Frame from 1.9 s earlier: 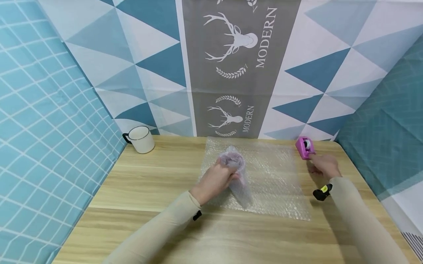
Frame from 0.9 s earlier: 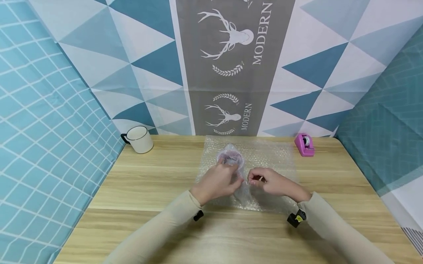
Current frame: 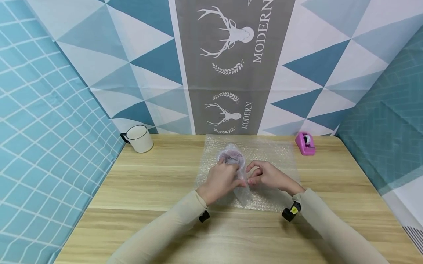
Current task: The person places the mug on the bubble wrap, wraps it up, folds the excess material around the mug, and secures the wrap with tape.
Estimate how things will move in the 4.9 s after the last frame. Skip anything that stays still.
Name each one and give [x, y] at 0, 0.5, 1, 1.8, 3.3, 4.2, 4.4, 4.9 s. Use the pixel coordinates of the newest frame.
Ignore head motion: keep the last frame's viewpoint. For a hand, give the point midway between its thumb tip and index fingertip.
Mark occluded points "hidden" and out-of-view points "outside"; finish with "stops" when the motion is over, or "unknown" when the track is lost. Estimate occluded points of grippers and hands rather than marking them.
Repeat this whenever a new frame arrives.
left hand: [238, 181] [236, 178] [236, 177] [236, 178] [223, 153] [216, 176] [215, 176] [214, 172]
right hand: [245, 181] [242, 182] [239, 187] [238, 187] [241, 166] [250, 164] [246, 168] [244, 174]

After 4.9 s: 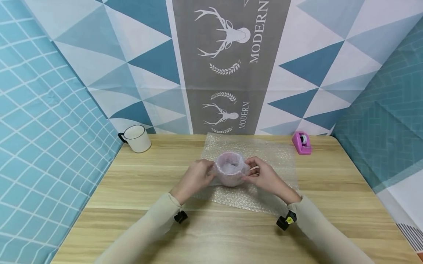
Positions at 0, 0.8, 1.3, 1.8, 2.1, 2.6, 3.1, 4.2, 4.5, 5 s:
pink mug wrapped in bubble wrap: [231, 169] [229, 170] [218, 167] [196, 158] [186, 154] [182, 153] [181, 154] [179, 150] [176, 146] [172, 140]
left hand: [211, 171] [210, 174] [197, 167] [175, 158] [165, 154] [162, 151] [160, 149] [158, 146] [156, 141] [152, 136]
right hand: [241, 173] [238, 172] [233, 171] [238, 180] [240, 185] [240, 185] [215, 167] [183, 152] [180, 147] [176, 143]

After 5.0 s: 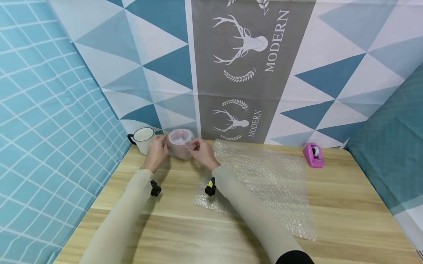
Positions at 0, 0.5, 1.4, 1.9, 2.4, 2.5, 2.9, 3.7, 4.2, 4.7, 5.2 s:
clear bubble wrap sheet: [256, 180] [256, 180] [256, 180] [256, 180] [256, 181] [255, 181] [247, 187] [236, 194] stops
left hand: [162, 139] [160, 139] [205, 171] [227, 180] [226, 177] [225, 178] [216, 187] [201, 199] [203, 183] [205, 183] [200, 176]
right hand: [185, 148] [185, 146] [250, 174] [275, 173] [278, 170] [278, 170] [269, 173] [255, 178] stops

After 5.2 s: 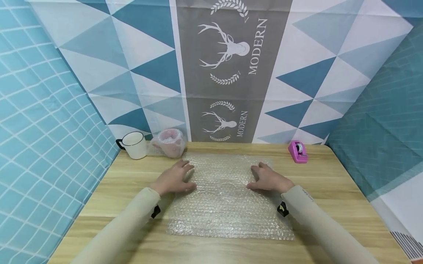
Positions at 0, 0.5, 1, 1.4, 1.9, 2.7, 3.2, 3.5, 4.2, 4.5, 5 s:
white mug with black rim and handle: [135, 145] [135, 145] [135, 145] [135, 145] [137, 145] [136, 151] [152, 161] [173, 171] [220, 176] [230, 179] [232, 179]
left hand: [190, 177] [163, 142] [146, 130] [139, 137] [135, 146] [127, 153] [138, 166] [159, 177] [208, 180] [218, 181] [220, 182]

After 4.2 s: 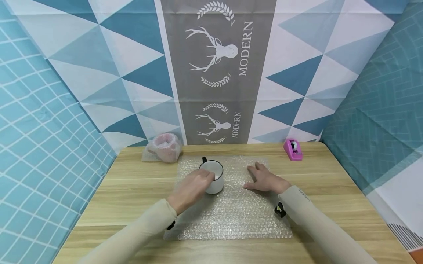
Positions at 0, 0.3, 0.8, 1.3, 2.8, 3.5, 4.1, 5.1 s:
white mug with black rim and handle: [212, 177] [223, 180] stops
left hand: [203, 182] [213, 182] [215, 184] [215, 185] [215, 186] stops

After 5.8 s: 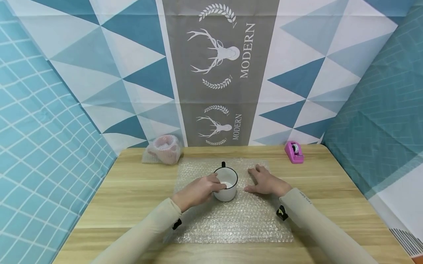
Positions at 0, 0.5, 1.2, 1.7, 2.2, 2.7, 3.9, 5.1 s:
left hand: [215, 191] [216, 186] [195, 161] [188, 163] [182, 168] [181, 173] [206, 172] [209, 185]

